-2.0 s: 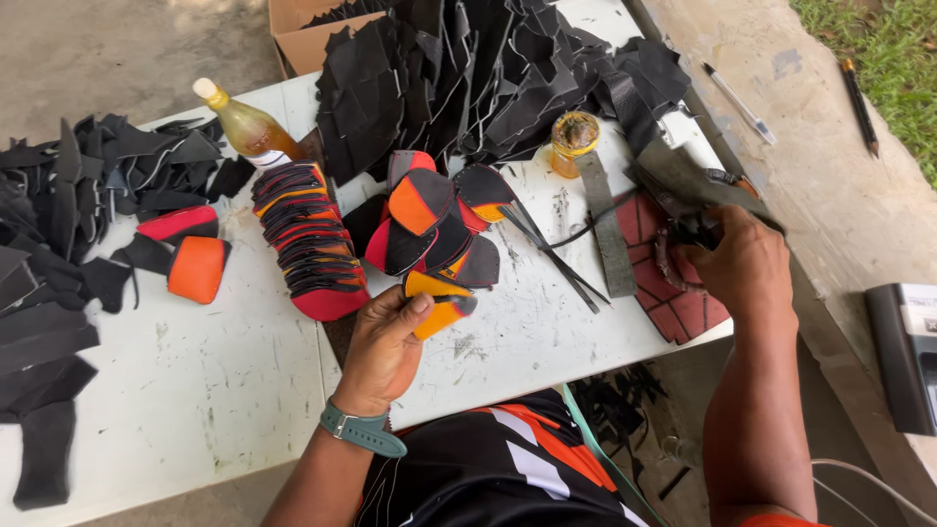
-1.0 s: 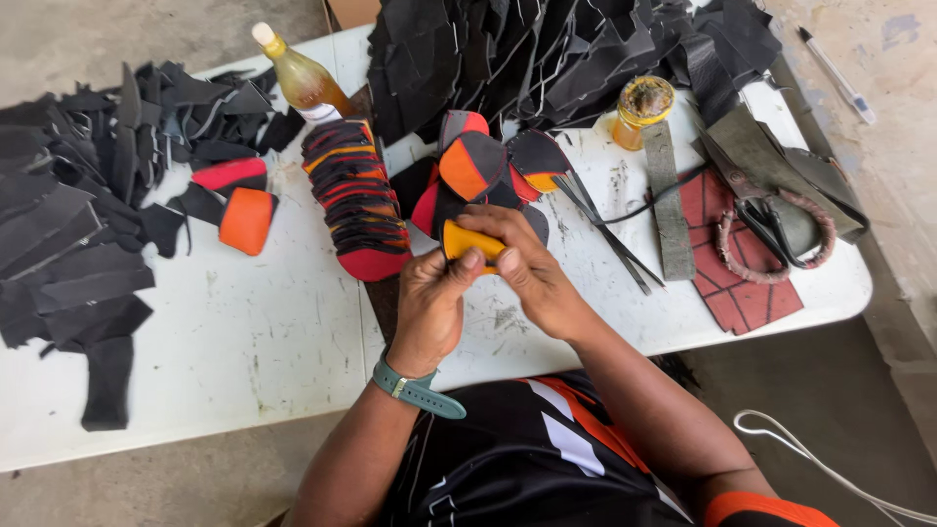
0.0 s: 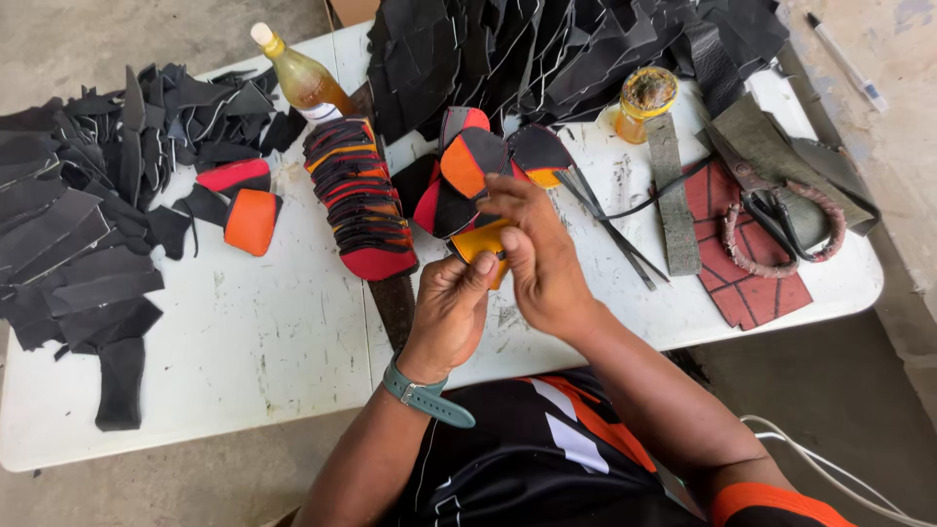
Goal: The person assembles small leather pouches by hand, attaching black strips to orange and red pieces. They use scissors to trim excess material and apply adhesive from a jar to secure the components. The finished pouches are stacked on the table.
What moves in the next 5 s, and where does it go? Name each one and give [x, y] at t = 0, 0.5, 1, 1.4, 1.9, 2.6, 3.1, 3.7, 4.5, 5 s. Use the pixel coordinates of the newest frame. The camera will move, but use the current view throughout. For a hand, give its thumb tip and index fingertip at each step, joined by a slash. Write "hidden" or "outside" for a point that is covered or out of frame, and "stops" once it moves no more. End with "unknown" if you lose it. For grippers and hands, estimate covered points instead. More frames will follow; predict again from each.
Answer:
yellow and black leather pouch: [482, 249] [461, 233] [449, 270] [456, 287] [457, 288] [456, 284] [462, 276] [460, 276] [464, 261] [486, 239]
left hand: [482, 265]/[502, 258] [485, 254]/[483, 238] [490, 307]/[484, 286] [422, 304]/[454, 259] [458, 331]/[463, 258] [454, 317]/[470, 261] [460, 306]/[469, 273] [465, 301]/[467, 278] [472, 265]/[482, 258] [445, 241]/[506, 222]
right hand: [502, 241]/[480, 214] [512, 229]/[486, 215] [482, 266]/[455, 227] [518, 248]/[453, 241] [514, 246]/[453, 257] [492, 250]/[450, 244] [503, 248]/[463, 241] [502, 258]/[455, 258] [497, 251]/[464, 238] [492, 235]/[490, 194]

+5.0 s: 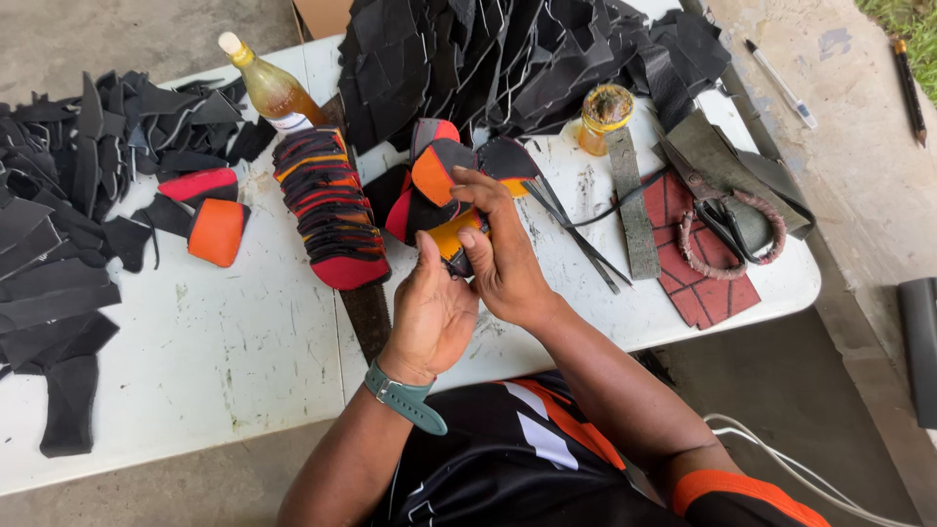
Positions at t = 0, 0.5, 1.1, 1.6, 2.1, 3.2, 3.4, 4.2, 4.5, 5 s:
yellow and black leather pouch: [455, 240] [474, 246] [449, 271] [445, 255] [452, 275] [484, 306] [484, 294] [464, 299] [460, 305] [464, 298]
left hand: [414, 243]/[475, 225] [447, 264]/[476, 259] [410, 294]/[432, 288] [446, 303]/[444, 287] [444, 315]/[435, 284] [477, 336]/[452, 275] [470, 318]/[443, 265] [436, 350]/[425, 275] [428, 348]/[419, 271] [441, 342]/[417, 273]
right hand: [460, 236]/[458, 197] [447, 285]/[471, 189] [474, 304]/[495, 203] [489, 292]/[474, 216] [476, 288]/[468, 229] [458, 309]/[454, 306] [455, 313]/[455, 304] [448, 333]/[420, 317] [454, 327]/[406, 315] [448, 325]/[434, 295]

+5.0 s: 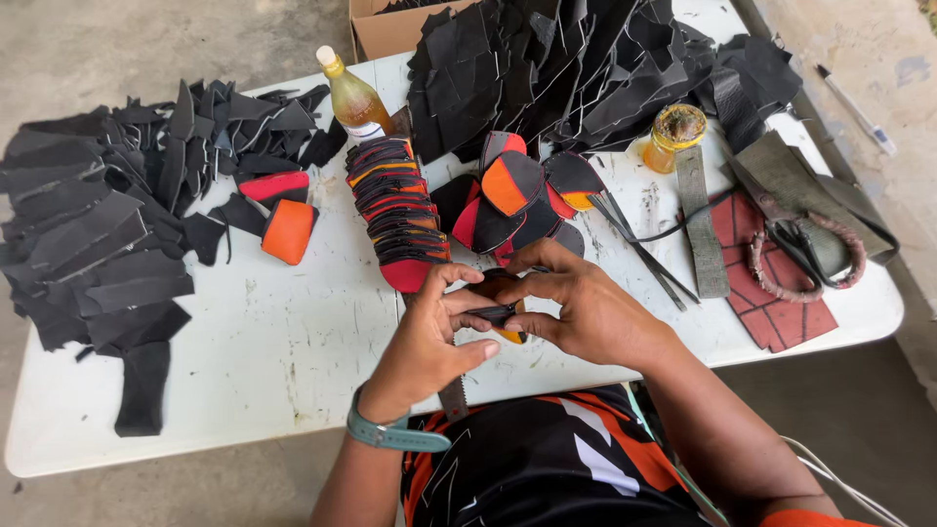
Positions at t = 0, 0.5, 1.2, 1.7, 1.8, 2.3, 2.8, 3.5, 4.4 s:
yellow and black leather pouch: [501, 306] [539, 371] [348, 295] [340, 297] stops
tan and red leather pouch: hidden hidden hidden [374, 85] [386, 91] [562, 179] [511, 274] [504, 294] [522, 326]
red-orange stitched leather pouch: hidden hidden hidden [380, 120] [391, 130] [458, 209] [445, 208] stops
left hand: [497, 347]/[482, 275] [548, 389]/[539, 345] [365, 315]/[358, 302] [346, 282]/[315, 262] [352, 252]/[297, 227] [441, 211]/[416, 180] [512, 263]/[493, 220] [504, 284]/[493, 244] [516, 281]/[540, 255]
right hand: [510, 331]/[499, 299] [481, 302]/[487, 292] [406, 123]/[397, 114] [416, 79]/[410, 65] [433, 90]/[429, 77] [619, 194]/[628, 167] [559, 296]/[556, 243] [544, 288]/[551, 273] [531, 305]/[541, 293]

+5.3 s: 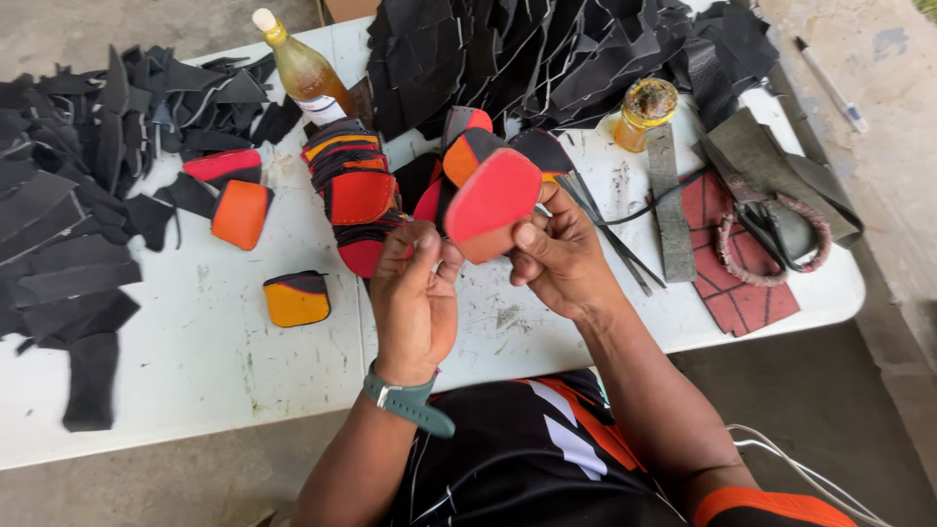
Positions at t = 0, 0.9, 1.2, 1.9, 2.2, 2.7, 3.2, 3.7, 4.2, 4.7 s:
tan and red leather pouch: [492, 205] [497, 235] [505, 263] [482, 281] [483, 279] [483, 279] [482, 275] [485, 265] [482, 275] [486, 275]
left hand: [432, 242]/[429, 233] [459, 281]/[472, 203] [477, 311]/[483, 234] [479, 299]/[477, 234] [476, 299]/[472, 238] [479, 298]/[471, 243] [479, 291]/[471, 238] [486, 300]/[473, 239] [477, 282]/[468, 245] [481, 285]/[471, 248]
right hand: [526, 226]/[522, 198] [522, 272]/[535, 233] [535, 301]/[503, 241] [508, 293]/[509, 263] [503, 298]/[512, 258] [501, 300]/[509, 259] [498, 304]/[509, 256] [497, 302]/[515, 251] [509, 279]/[510, 252] [494, 286]/[516, 257]

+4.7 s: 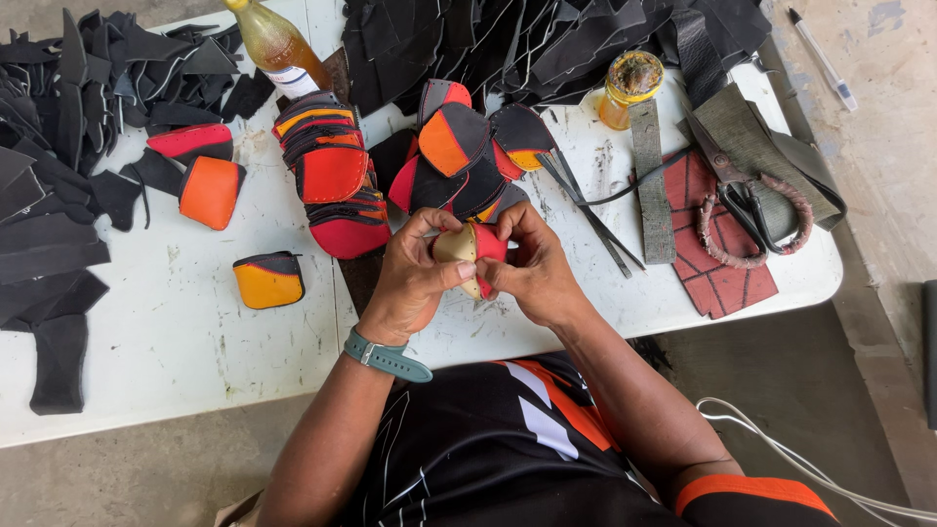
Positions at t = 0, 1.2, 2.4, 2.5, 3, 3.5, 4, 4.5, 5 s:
tan and red leather pouch: [470, 258] [475, 264] [472, 302] [468, 304] [464, 295] [466, 291] [461, 298] [463, 271] [467, 273]
left hand: [464, 268]/[455, 229] [474, 262]/[463, 247] [461, 314]/[448, 283] [461, 311]/[447, 278] [465, 320]/[467, 261] [463, 313]/[450, 264] [454, 307]/[442, 264] [449, 277]/[439, 248] [461, 287]/[449, 253]
right hand: [478, 269]/[502, 239] [480, 263]/[485, 239] [482, 310]/[486, 273] [477, 308]/[481, 277] [479, 292]/[488, 266] [471, 293]/[482, 265] [462, 297]/[474, 279] [478, 279]/[481, 243] [475, 287]/[485, 249]

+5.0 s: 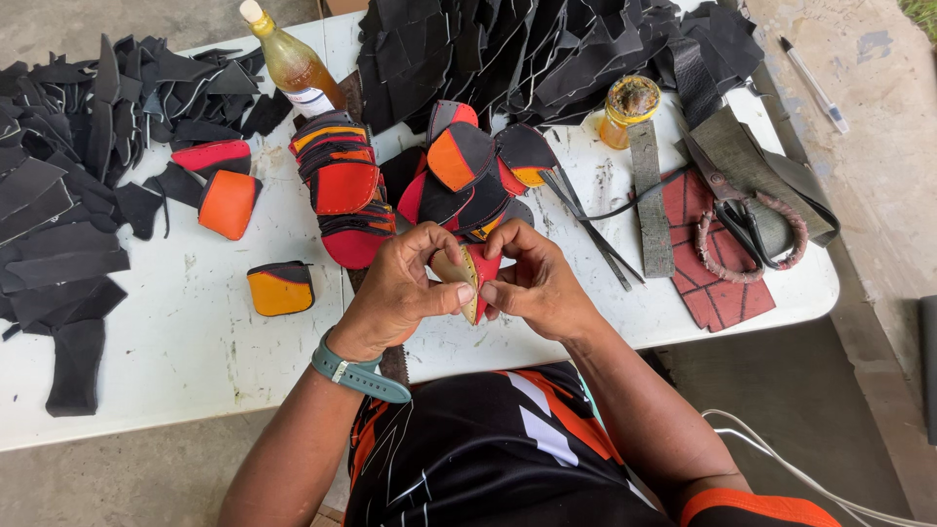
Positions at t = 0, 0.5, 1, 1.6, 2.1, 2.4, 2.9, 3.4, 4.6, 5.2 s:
tan and red leather pouch: [474, 280] [463, 283] [458, 296] [465, 296] [459, 297] [463, 288] [465, 273] [465, 313] [475, 304] [463, 295]
left hand: [468, 292]/[457, 260] [468, 303]/[460, 269] [461, 317]/[455, 281] [477, 319]/[471, 287] [463, 316]/[461, 277] [465, 295]/[455, 264] [450, 296]/[456, 257] [464, 308]/[471, 299] [472, 314]/[468, 309] [468, 318]/[462, 270]
right hand: [481, 293]/[491, 258] [477, 311]/[483, 270] [476, 321]/[479, 284] [482, 324]/[481, 286] [475, 332]/[479, 295] [467, 322]/[468, 287] [496, 299]/[483, 243] [482, 316]/[482, 289] [492, 304]/[514, 271] [484, 316]/[496, 259]

